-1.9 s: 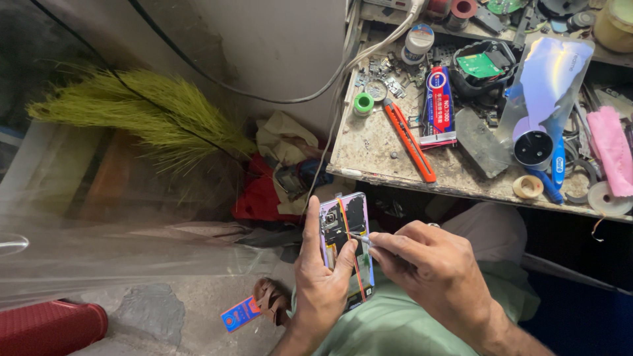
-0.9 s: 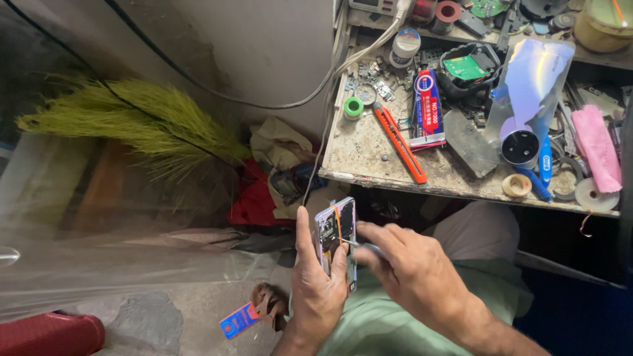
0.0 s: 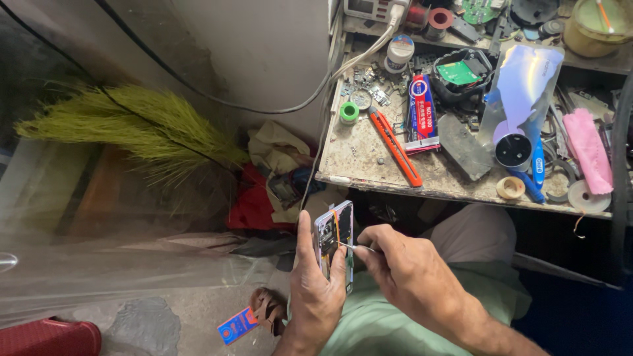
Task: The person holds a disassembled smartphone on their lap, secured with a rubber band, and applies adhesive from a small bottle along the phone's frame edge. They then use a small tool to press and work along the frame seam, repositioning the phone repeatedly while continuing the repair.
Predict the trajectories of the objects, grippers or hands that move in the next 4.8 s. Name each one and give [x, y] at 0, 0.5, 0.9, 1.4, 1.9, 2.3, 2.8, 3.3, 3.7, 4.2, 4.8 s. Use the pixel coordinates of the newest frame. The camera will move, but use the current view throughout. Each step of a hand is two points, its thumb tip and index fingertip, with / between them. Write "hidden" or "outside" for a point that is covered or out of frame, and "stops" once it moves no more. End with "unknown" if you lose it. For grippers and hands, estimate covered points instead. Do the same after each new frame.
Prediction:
small precision screwdriver: [372, 253] [403, 190] [389, 177] [403, 201] [391, 230] [381, 236] [374, 236] [362, 237] stops
left hand: [341, 251]/[299, 213] [334, 246]/[292, 205] [327, 243]/[290, 204] [331, 244]/[293, 204] [332, 246]/[294, 204] [332, 248]/[295, 205] [335, 250]/[296, 206] stops
right hand: [357, 263]/[364, 236] [387, 194]/[396, 181] [374, 178]/[382, 165] [397, 206]/[402, 190] [387, 235]/[386, 220] [381, 239]/[380, 225] [372, 242]/[369, 224] [354, 243]/[350, 224] stops

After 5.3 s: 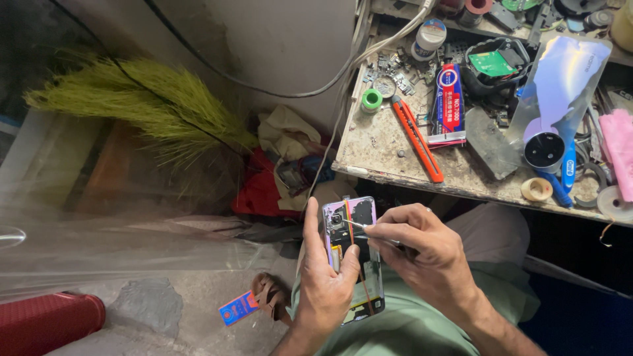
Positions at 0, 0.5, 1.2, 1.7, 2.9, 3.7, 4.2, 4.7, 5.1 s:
opened purple smartphone with rubber band: [353, 259] [352, 256] [348, 245] [347, 245] [347, 246] [354, 276] stops
small precision screwdriver: [383, 236] [384, 240] [384, 249] [384, 248] [385, 252] [403, 228] [400, 229] [397, 226] [402, 224]
left hand: [354, 249]/[309, 200] [354, 251]/[311, 204] [350, 257]/[318, 217] [349, 256]/[319, 216] [348, 257]/[322, 218] [354, 264]/[314, 214] [355, 265]/[313, 214] stops
right hand: [375, 245]/[371, 228] [377, 250]/[373, 232] [369, 260]/[376, 230] [370, 253]/[374, 231] [372, 253]/[377, 228] [378, 235]/[372, 229] [377, 234]/[372, 227] [379, 230]/[374, 229] [380, 225]/[377, 226]

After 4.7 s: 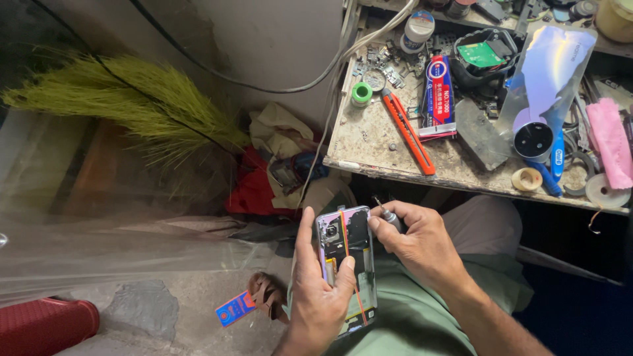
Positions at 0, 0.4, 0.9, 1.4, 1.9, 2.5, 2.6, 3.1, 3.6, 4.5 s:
small precision screwdriver: [390, 219] [394, 216] [399, 215] [398, 215] [398, 215] [404, 218] [406, 218] [403, 212] [398, 210] [397, 237]
right hand: [372, 223]/[367, 222] [372, 218]/[370, 219] [381, 214]/[374, 224] [377, 218]/[372, 224] [378, 220]/[368, 220] [380, 222]/[372, 216] [378, 222]/[373, 215] [379, 217]/[374, 219] [377, 217]/[370, 205] [384, 243]/[389, 224]

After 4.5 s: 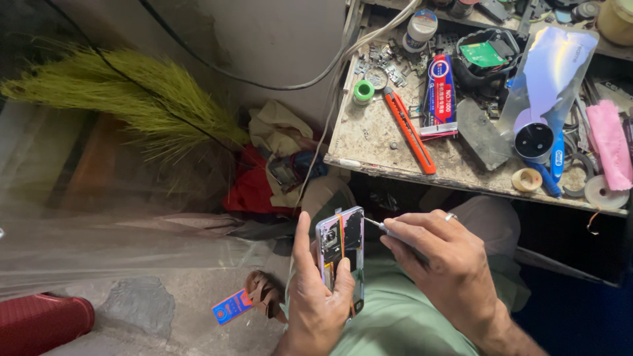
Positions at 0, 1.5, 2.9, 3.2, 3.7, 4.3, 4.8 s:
opened purple smartphone with rubber band: [341, 264] [340, 258] [337, 257] [335, 259] [340, 282] [332, 262] [338, 241]
small precision screwdriver: [399, 237] [398, 233] [395, 236] [394, 238] [386, 219] [387, 257] [416, 240]
left hand: [345, 264]/[299, 215] [343, 264]/[302, 222] [342, 266]/[307, 228] [340, 269]/[305, 229] [341, 270]/[301, 215] [328, 250]/[285, 202] [321, 247]/[286, 200]
right hand: [385, 243]/[390, 225] [383, 237]/[389, 217] [386, 240]/[393, 210] [384, 241]/[391, 209] [376, 228]/[366, 220] [372, 268]/[370, 264] [400, 256]/[394, 251]

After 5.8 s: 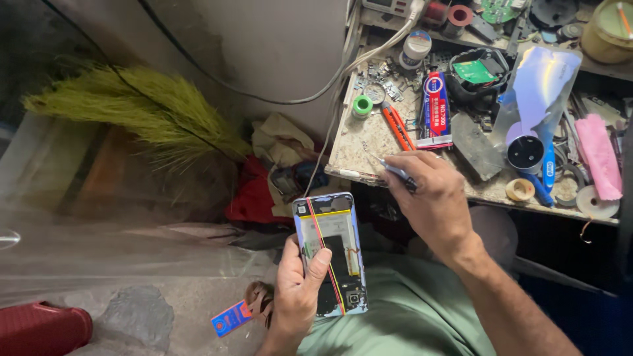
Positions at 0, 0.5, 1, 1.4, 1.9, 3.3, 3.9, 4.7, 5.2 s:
opened purple smartphone with rubber band: [331, 255] [334, 245] [358, 237] [366, 242] [365, 244] [365, 256] [368, 255] [367, 248] [369, 250]
small precision screwdriver: [401, 175] [411, 178] [408, 224] [406, 242] [411, 247] [403, 235] [406, 233] [411, 236] [415, 240]
left hand: [325, 251]/[324, 231] [330, 242]/[311, 208] [362, 234]/[364, 214] [366, 236]/[374, 226] [368, 239]/[372, 233] [366, 268]/[377, 250] [369, 266]/[378, 250] [370, 268]/[375, 251] [368, 273]/[376, 256]
right hand: [387, 174]/[390, 160] [395, 179]/[400, 162] [405, 234]/[401, 213] [401, 251]/[393, 234] [405, 258]/[399, 240] [389, 241]/[391, 221] [395, 241]/[398, 221] [395, 247]/[405, 220] [404, 245]/[411, 225]

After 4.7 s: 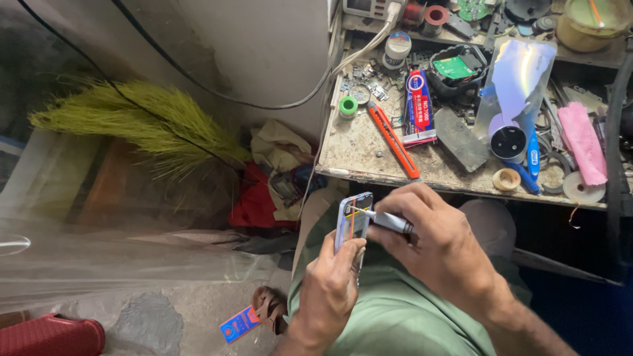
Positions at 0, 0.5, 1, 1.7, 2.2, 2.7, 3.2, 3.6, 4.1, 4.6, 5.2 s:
small precision screwdriver: [388, 222] [393, 225] [411, 225] [412, 226] [420, 228] [407, 217] [416, 245] [414, 250] [413, 251] [390, 221] [400, 223]
left hand: [356, 257]/[359, 240] [355, 262]/[361, 245] [357, 267]/[372, 243] [353, 266]/[369, 247] [348, 269]/[368, 247] [358, 259]/[371, 239] [364, 247]/[366, 239] [366, 248]/[369, 239] [365, 249]/[368, 237] [365, 249]/[370, 231] [363, 256]/[370, 232]
right hand: [374, 233]/[382, 206] [382, 231]/[388, 211] [396, 226]/[400, 210] [401, 232]/[407, 207] [404, 225]/[415, 186] [392, 227]/[403, 182] [411, 257]/[414, 237] [405, 262]/[406, 239] [404, 261]/[407, 238] [379, 230]/[382, 207] [380, 232]/[395, 207]

